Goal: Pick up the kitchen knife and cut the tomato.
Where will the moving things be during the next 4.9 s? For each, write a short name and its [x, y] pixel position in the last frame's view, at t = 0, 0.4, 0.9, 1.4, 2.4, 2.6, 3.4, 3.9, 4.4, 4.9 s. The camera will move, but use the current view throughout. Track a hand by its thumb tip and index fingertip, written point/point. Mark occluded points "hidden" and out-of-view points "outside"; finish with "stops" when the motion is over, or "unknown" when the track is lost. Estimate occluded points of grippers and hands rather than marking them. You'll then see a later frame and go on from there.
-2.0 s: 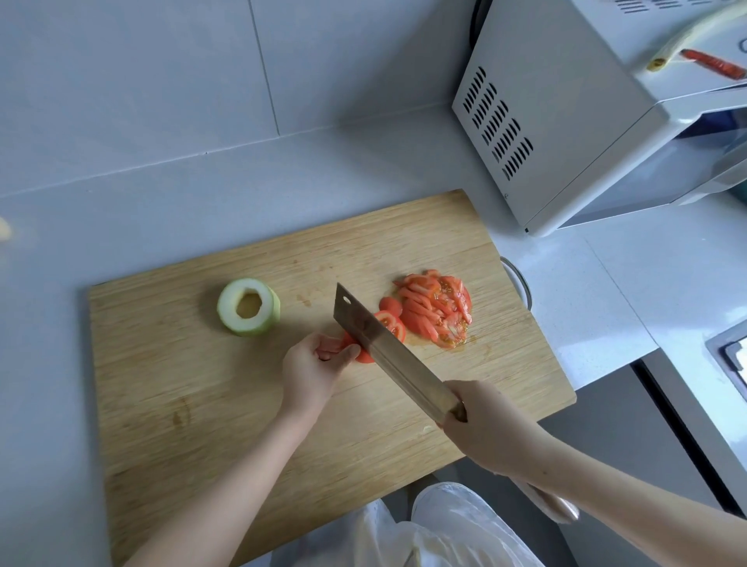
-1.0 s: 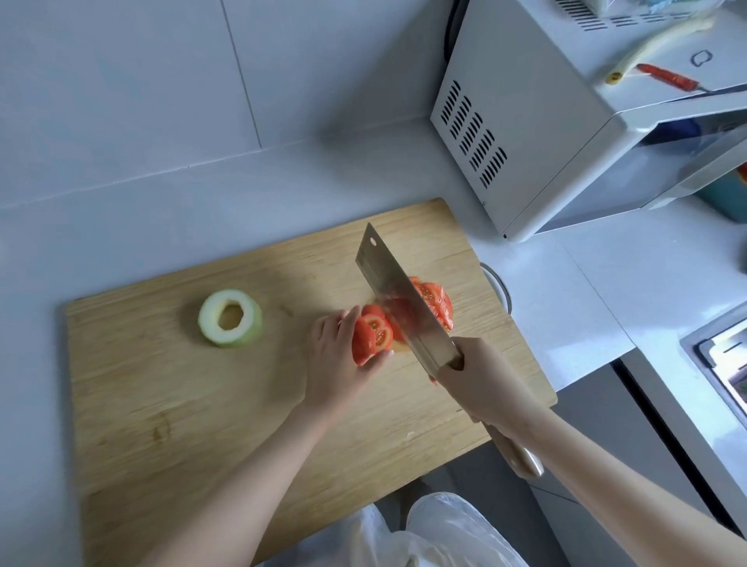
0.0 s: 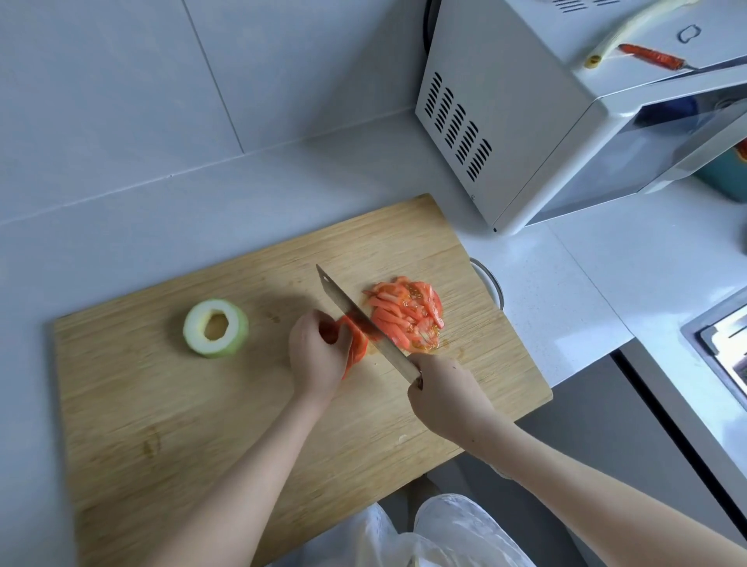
steel cleaver with wooden handle: [373, 332] [358, 306] [351, 316] [370, 340] [337, 316] [342, 309] [326, 310] [349, 335] [338, 329] [344, 341]
red tomato: [348, 340] [349, 339] [346, 341] [340, 348] [340, 352] [340, 353] [337, 355] [332, 357] [329, 358] [327, 362]
left hand: [348, 324]/[337, 333] [345, 324]/[335, 334] [346, 323]/[337, 333] [334, 338]/[332, 332] [331, 336]/[322, 342] [330, 335]/[324, 342] [327, 334]/[322, 343] [325, 353]/[317, 341] stops
right hand: [424, 377]/[402, 357] [401, 355]/[400, 359] [402, 365]/[393, 370] [419, 384]/[407, 390] [387, 364]/[380, 373] [385, 359]/[379, 371] [368, 361]/[363, 371] [396, 386]/[389, 400] [380, 377]/[375, 386] [395, 385]/[389, 397]

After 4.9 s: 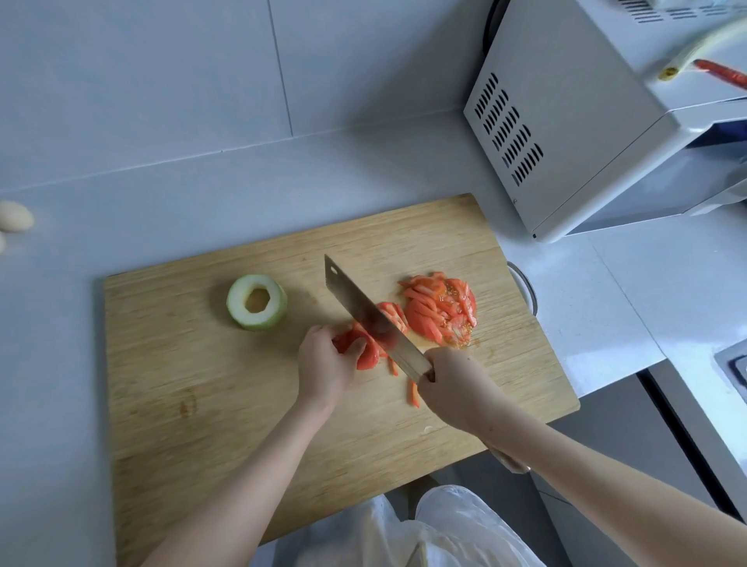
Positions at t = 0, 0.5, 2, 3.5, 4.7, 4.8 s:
steel cleaver with wooden handle: [383, 327] [366, 306] [369, 307] [375, 321] [369, 335] [359, 328]
left hand: [360, 337]/[353, 327] [363, 338]/[355, 333] [363, 346]/[352, 341] [360, 357]/[352, 351] [377, 358]/[377, 370] [376, 359]/[376, 368]
right hand: [430, 376]/[423, 387] [406, 355]/[400, 367] [409, 355]/[404, 367] [419, 375]/[412, 388] [433, 382]/[422, 390] [419, 372]/[408, 377]

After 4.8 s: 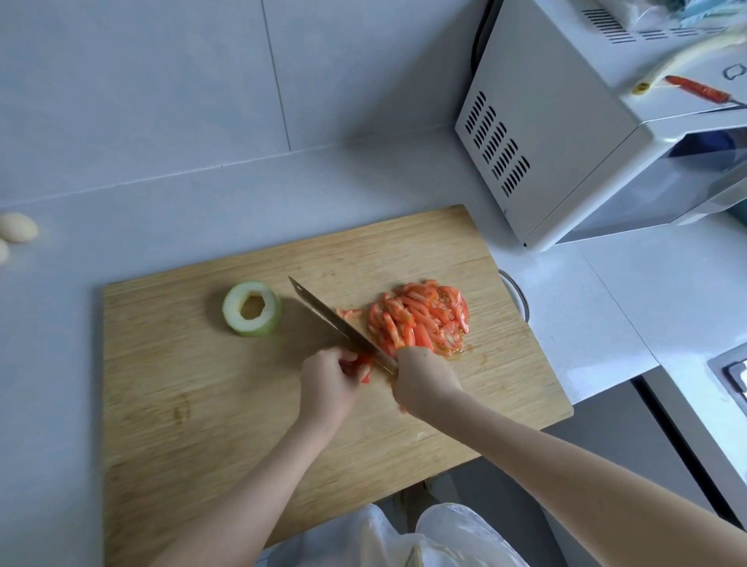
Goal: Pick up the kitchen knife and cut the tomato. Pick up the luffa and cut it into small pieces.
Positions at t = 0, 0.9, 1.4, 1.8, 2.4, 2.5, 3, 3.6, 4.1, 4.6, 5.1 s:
steel cleaver with wooden handle: [351, 333] [376, 316] [381, 347] [375, 320] [355, 333] [348, 324] [409, 299] [434, 348] [441, 352] [461, 341] [416, 293]
red tomato: [358, 366] [363, 366] [361, 366] [363, 369] [364, 373] [363, 374] [396, 339] [404, 335] stops
left hand: [369, 364]/[368, 373] [371, 365]/[369, 366] [366, 370]/[367, 365] [368, 370]/[366, 370] [366, 369]/[364, 372] [366, 368]/[365, 371] [387, 336]/[388, 336] [456, 344]/[436, 338] [491, 328]/[454, 305] [362, 260]/[363, 272] [290, 320]/[232, 287]
right hand: [411, 377]/[400, 381] [398, 361]/[400, 376] [421, 393]/[413, 401] [405, 373]/[404, 382] [398, 383]/[394, 391] [392, 377]/[392, 386] [448, 345]/[453, 361] [495, 377]/[491, 356] [509, 371]/[499, 346] [522, 348]/[521, 337] [455, 342]/[461, 342]

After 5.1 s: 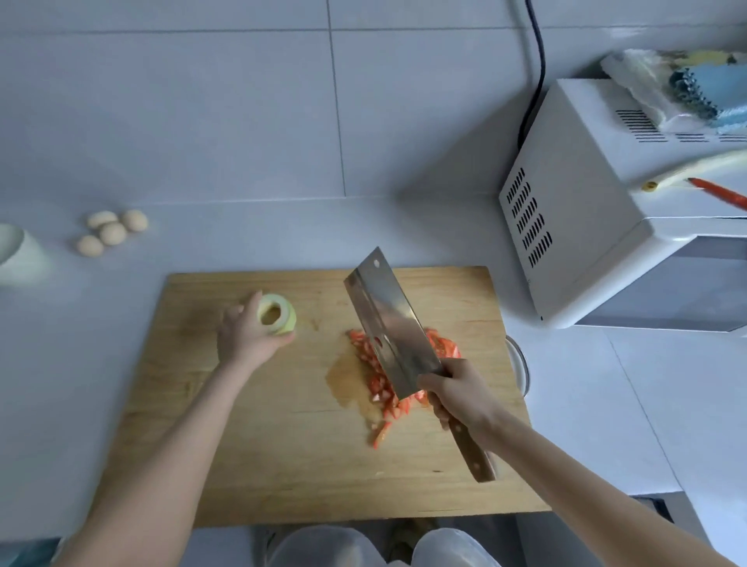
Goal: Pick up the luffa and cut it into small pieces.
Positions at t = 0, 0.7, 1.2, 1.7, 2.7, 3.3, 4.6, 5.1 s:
steel cleaver with wooden handle: [397, 333] [305, 334] [241, 344] [244, 349] [249, 350] [238, 351] [233, 358] [228, 354]
pale green luffa: [274, 314] [267, 340] [244, 367] [246, 369] [247, 369] stops
left hand: [296, 334]/[260, 295] [269, 363]/[260, 320] [248, 384]/[236, 329] [244, 389]/[239, 349] [238, 395]/[232, 354] [240, 405]/[230, 376] [234, 394]/[232, 381] [227, 389]/[227, 381]
right hand: [423, 387]/[426, 388] [305, 373]/[300, 382] [259, 388]/[252, 414] [263, 397]/[254, 411] [264, 393]/[252, 414] [268, 384]/[259, 407] [261, 392]/[250, 415] [256, 392]/[246, 416]

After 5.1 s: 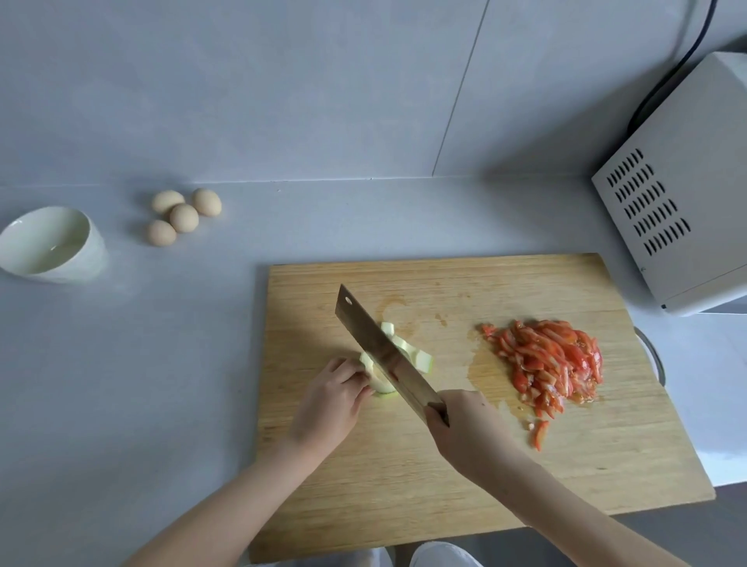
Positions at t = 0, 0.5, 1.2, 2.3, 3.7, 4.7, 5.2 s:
steel cleaver with wooden handle: [393, 361] [388, 357] [378, 363] [383, 358] [387, 365] [395, 357] [408, 384]
pale green luffa: [386, 367] [385, 369] [390, 370] [389, 371] [390, 364] [392, 364] [408, 369]
left hand: [369, 396]/[372, 387] [369, 393]/[371, 390] [366, 392]/[371, 390] [373, 374]/[363, 373] [372, 374]/[364, 378] [375, 383]/[370, 383] [421, 372]/[401, 330]
right hand: [432, 401]/[442, 431] [424, 395]/[427, 419] [412, 402]/[418, 422] [415, 396]/[419, 424] [428, 399]/[436, 420] [436, 406]/[438, 419] [433, 413]/[444, 392]

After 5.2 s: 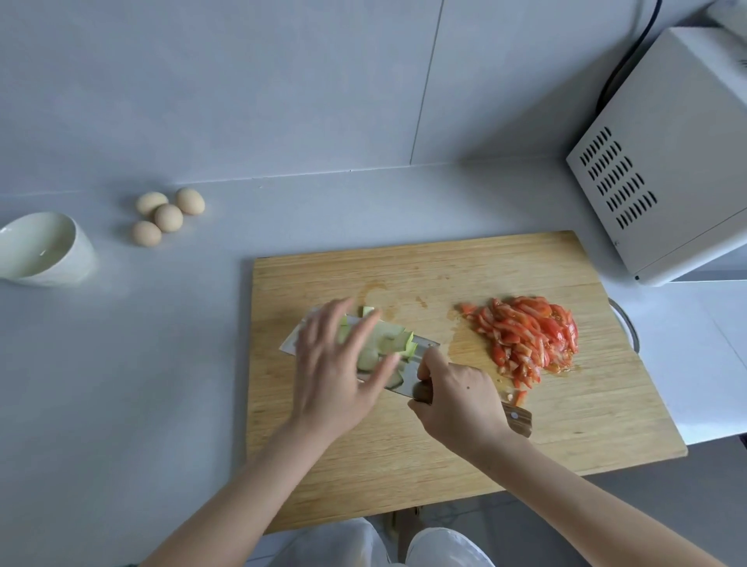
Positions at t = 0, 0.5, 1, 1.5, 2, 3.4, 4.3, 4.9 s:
steel cleaver with wooden handle: [385, 360] [399, 373] [401, 367] [437, 358] [444, 318] [440, 305] [443, 304] [403, 305]
pale green luffa: [383, 345] [400, 349] [388, 339] [356, 342] [362, 347] [362, 351] [362, 355] [354, 359]
left hand: [393, 345]/[375, 308] [406, 358]/[410, 341] [417, 338]/[417, 314] [367, 319]/[370, 313] [374, 340]/[375, 317] [395, 335]/[370, 338] [395, 319]/[411, 290] [359, 325]/[347, 305]
right hand: [409, 385]/[419, 365] [447, 397]/[444, 383] [459, 413]/[451, 398] [511, 382]/[504, 372] [467, 368]/[476, 360] [452, 356]/[458, 356] [456, 351]/[458, 356] [427, 354]/[429, 360]

